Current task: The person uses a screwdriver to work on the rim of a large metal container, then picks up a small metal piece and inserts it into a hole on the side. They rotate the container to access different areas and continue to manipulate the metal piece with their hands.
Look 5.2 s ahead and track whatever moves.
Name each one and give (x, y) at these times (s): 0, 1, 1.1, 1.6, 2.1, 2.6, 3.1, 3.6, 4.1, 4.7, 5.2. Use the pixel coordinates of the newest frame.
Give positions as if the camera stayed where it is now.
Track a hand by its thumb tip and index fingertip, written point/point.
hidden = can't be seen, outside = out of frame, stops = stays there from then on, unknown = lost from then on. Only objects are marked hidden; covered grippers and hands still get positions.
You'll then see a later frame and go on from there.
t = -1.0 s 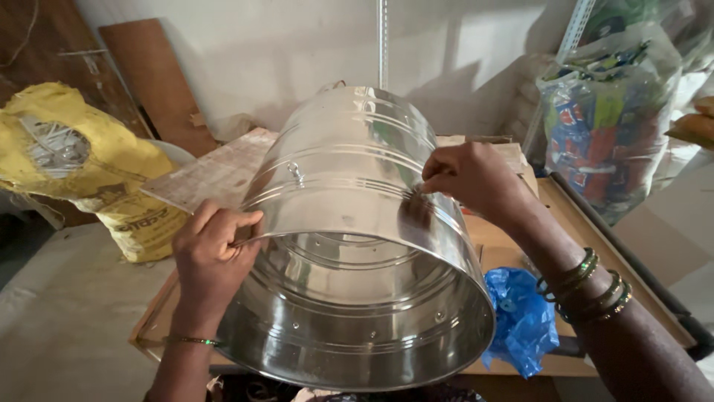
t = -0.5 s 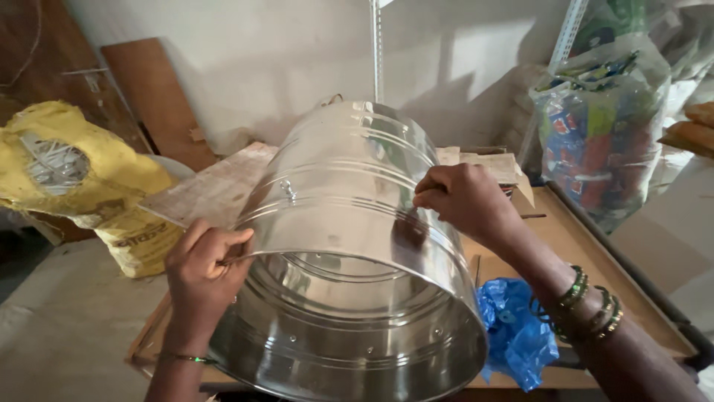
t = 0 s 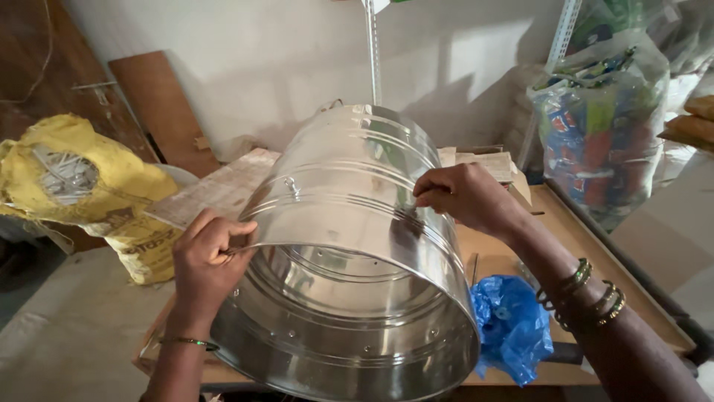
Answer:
large stainless steel drum: (346, 248) (343, 245) (344, 246) (343, 246) (315, 247) (330, 246) (327, 249) (307, 252) (299, 254) (316, 259) (341, 250)
metal scissors: hidden hidden hidden hidden (450, 330) (452, 309) (454, 289) (458, 239) (356, 236) (241, 273) hidden
small metal rivet: (416, 204) (440, 202) (452, 199) (497, 312) hidden hidden hidden hidden hidden hidden hidden
left hand: (255, 229)/(248, 222) (241, 236)/(232, 231) (241, 235)/(231, 231) (230, 244)/(220, 240) (190, 260)/(180, 254) (217, 250)/(200, 239) (222, 223)/(207, 215) (182, 247)/(146, 233) (352, 328)/(343, 340) (306, 368)/(312, 356) (321, 367)/(318, 357)
right hand: (421, 199)/(419, 193) (448, 206)/(446, 200) (464, 203)/(461, 199) (500, 315)/(503, 311) (467, 324)/(467, 316) (437, 336)/(447, 324) (447, 298)/(447, 305) (476, 253)/(467, 233) (382, 240)/(362, 223) (217, 231)/(231, 224) (126, 309)/(134, 297)

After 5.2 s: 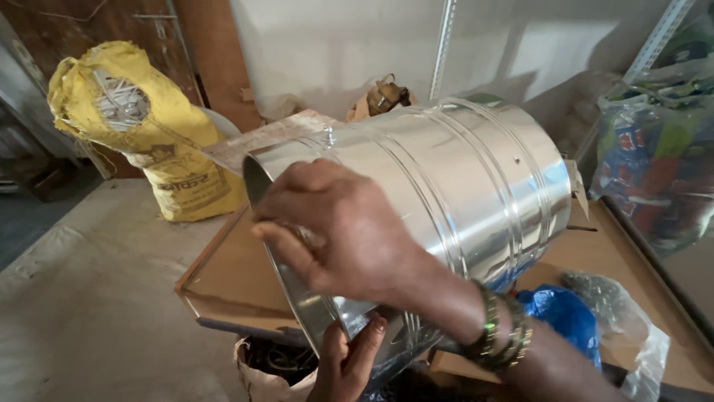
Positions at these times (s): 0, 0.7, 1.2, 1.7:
left hand: (377, 332)/(372, 322) (357, 348)/(352, 338) (354, 345)/(350, 335) (351, 316)/(352, 318)
right hand: (265, 229)/(267, 220) (320, 146)/(306, 136) (458, 106)/(447, 99) (437, 175)/(442, 142)

